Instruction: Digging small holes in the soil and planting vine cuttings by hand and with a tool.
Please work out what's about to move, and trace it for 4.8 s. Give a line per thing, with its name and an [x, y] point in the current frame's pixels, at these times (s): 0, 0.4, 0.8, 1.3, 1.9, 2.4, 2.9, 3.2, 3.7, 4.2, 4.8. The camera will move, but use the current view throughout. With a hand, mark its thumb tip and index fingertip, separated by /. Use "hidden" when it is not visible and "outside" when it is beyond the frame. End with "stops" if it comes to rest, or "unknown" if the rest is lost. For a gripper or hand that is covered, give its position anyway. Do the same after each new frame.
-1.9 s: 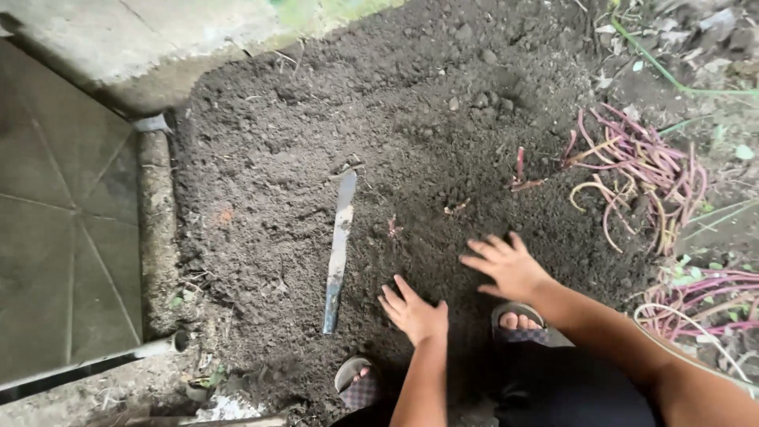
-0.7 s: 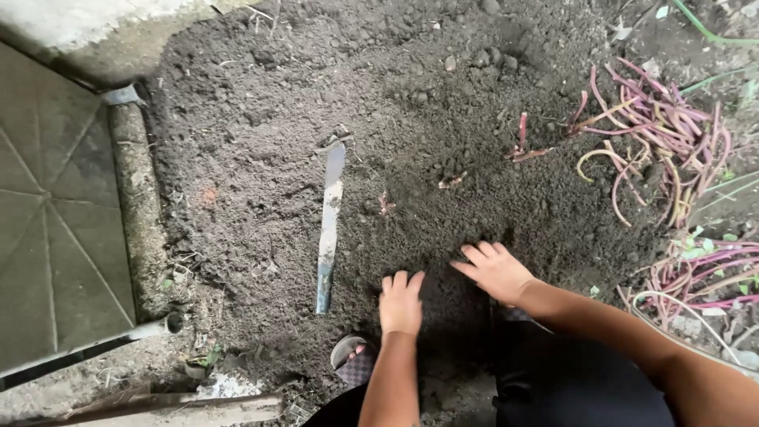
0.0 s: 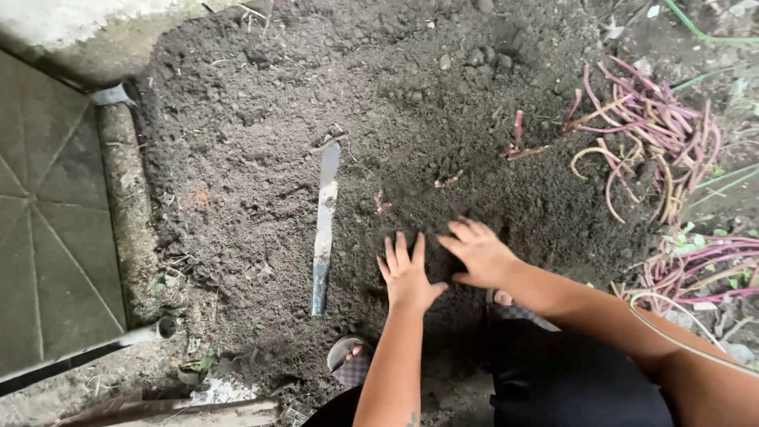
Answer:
machete with dark handle: [324, 228] [324, 228] [324, 228] [324, 228] [324, 228] [324, 228] [324, 228] [324, 228] [324, 221] [318, 242] [354, 227]
left hand: [445, 286]/[420, 237] [411, 279]/[414, 268] [426, 285]/[417, 263] [415, 296]/[411, 270] [400, 294]/[402, 275] [398, 272]/[405, 252] [369, 287]/[381, 257] [307, 295]/[311, 260] [326, 299]/[306, 276] [322, 297]/[314, 285] [336, 255]/[350, 254]
right hand: [456, 281]/[440, 239] [480, 258]/[463, 249] [470, 275]/[456, 244] [435, 277]/[427, 240] [430, 281]/[421, 242] [436, 276]/[419, 234] [418, 264]/[414, 246] [377, 331]/[336, 290] [388, 305]/[336, 268] [374, 317]/[316, 284] [335, 271]/[337, 235]

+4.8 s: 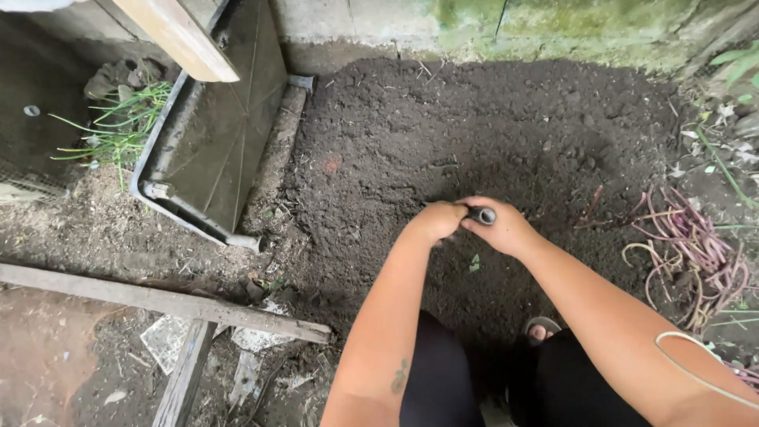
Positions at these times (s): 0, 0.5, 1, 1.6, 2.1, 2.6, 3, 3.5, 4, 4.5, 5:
machete with dark handle: [463, 212] [460, 201] [477, 199] [473, 206] [463, 208] [480, 195] [479, 202] [461, 209] [465, 198] [456, 209] [459, 203]
left hand: [467, 208]/[463, 222] [393, 242]/[398, 229] [418, 243]/[425, 230] [405, 240]/[411, 231] [400, 243]/[402, 233] [398, 240]/[408, 226] [410, 237]/[409, 224] [405, 242]/[403, 231] stops
right hand: [457, 222]/[462, 204] [483, 202]/[483, 190] [498, 197]/[504, 188] [494, 194]/[497, 191] [472, 197]/[475, 195] [503, 186]/[500, 183] [499, 191]/[496, 189] [475, 203]/[476, 198] [488, 190]/[491, 188] [469, 209]/[473, 200] [477, 194]/[481, 189]

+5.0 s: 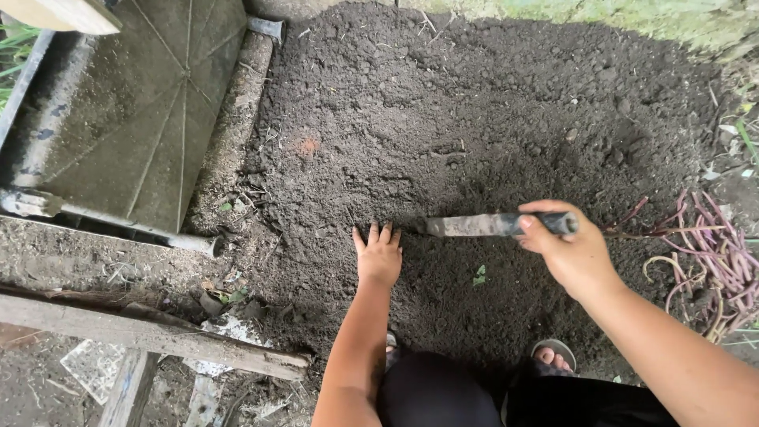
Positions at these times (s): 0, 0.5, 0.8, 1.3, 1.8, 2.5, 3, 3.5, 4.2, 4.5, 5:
machete with dark handle: [493, 225] [499, 212] [506, 209] [504, 213] [506, 214] [506, 213] [507, 214] [510, 214] [534, 208] [519, 218] [503, 229]
left hand: [399, 250]/[397, 234] [419, 241]/[422, 229] [416, 232]/[422, 227] [411, 232]/[422, 229] [423, 237]/[428, 232] [406, 235]/[400, 232] [420, 238]/[422, 228] [416, 242]/[416, 237] [407, 245]/[415, 229] [401, 246]/[414, 229] [403, 247]/[414, 236]
right hand: [523, 219]/[526, 208] [524, 218]/[523, 206] [528, 218]/[528, 204] [522, 222]/[521, 209] [525, 226]/[522, 212] [527, 227]/[523, 214] [524, 228]/[523, 215] [529, 223]/[526, 211] [572, 211]/[572, 200] [558, 217]/[556, 208] [529, 222]/[530, 218]

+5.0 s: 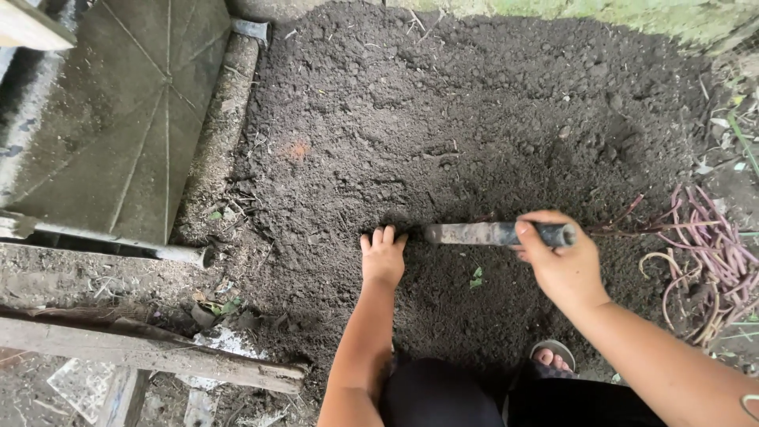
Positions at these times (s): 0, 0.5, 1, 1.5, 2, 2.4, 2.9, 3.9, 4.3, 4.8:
machete with dark handle: [493, 234] [476, 241] [487, 243] [478, 243] [492, 241] [482, 242] [480, 226] [373, 245] [369, 232] [378, 238]
left hand: [395, 250]/[405, 239] [387, 253]/[395, 232] [384, 255]/[397, 230] [388, 254]/[398, 237] [390, 255]/[393, 239] [399, 247]/[391, 247] [376, 245]/[373, 240] [366, 287]/[356, 280] [360, 274]/[337, 252] [399, 250]/[405, 246]
right hand: [520, 227]/[520, 222] [509, 238]/[513, 229] [519, 239]/[517, 233] [500, 250]/[502, 236] [518, 237]/[521, 229] [504, 243]/[508, 231] [510, 244]/[513, 229] [502, 292]/[484, 272] [508, 287]/[494, 269] [509, 290]/[495, 274]

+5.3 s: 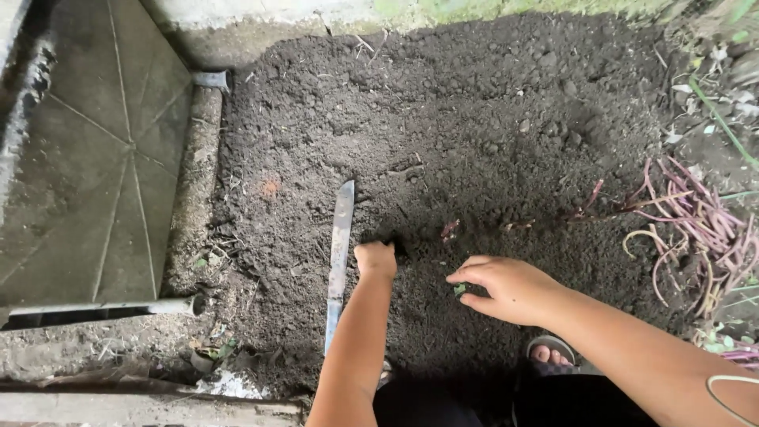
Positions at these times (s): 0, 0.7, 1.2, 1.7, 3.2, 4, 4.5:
short purple vine cutting: hidden hidden hidden hidden hidden [703, 271] outside
left hand: [386, 255]/[392, 249] [382, 264]/[389, 252] [380, 271]/[386, 258] [396, 297]/[391, 279] outside outside outside
right hand: [468, 298]/[457, 284] [472, 303]/[450, 269] [476, 304]/[446, 266] [485, 321]/[449, 285] [671, 293]/[684, 265] [711, 262]/[703, 258] outside

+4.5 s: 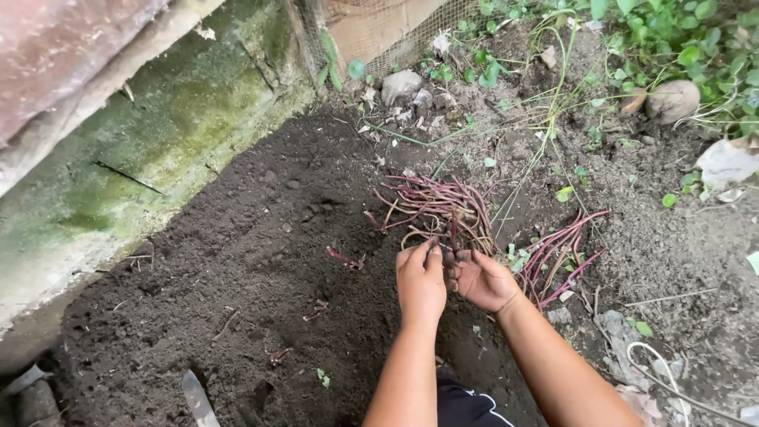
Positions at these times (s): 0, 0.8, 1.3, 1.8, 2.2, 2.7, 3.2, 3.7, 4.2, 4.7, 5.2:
short purple vine cutting: [444, 250] [422, 235] [387, 235] [393, 230] [393, 231] [394, 224] [434, 269] [441, 309] [440, 305] [435, 316] [422, 312]
thin purple vine cutting: hidden hidden hidden [438, 211] [436, 222] [430, 220] [439, 260] [454, 284] [444, 290] [445, 284] [411, 275]
left hand: [436, 248]/[431, 242] [435, 251]/[425, 250] [400, 245]/[402, 250] [404, 240]/[408, 243] [408, 239]/[407, 245] [408, 236]/[405, 239] [446, 291]/[440, 279] [459, 331]/[449, 317] [456, 329]/[448, 321] [454, 329]/[444, 317] [434, 324]/[434, 316]
right hand: [473, 251]/[455, 253] [453, 256]/[447, 267] [428, 235]/[423, 222] [428, 226]/[429, 227] [431, 234]/[439, 229] [436, 238]/[430, 235] [451, 285]/[441, 277] [475, 328]/[469, 314] [462, 338]/[461, 327] [466, 336]/[461, 329] [468, 333]/[450, 319]

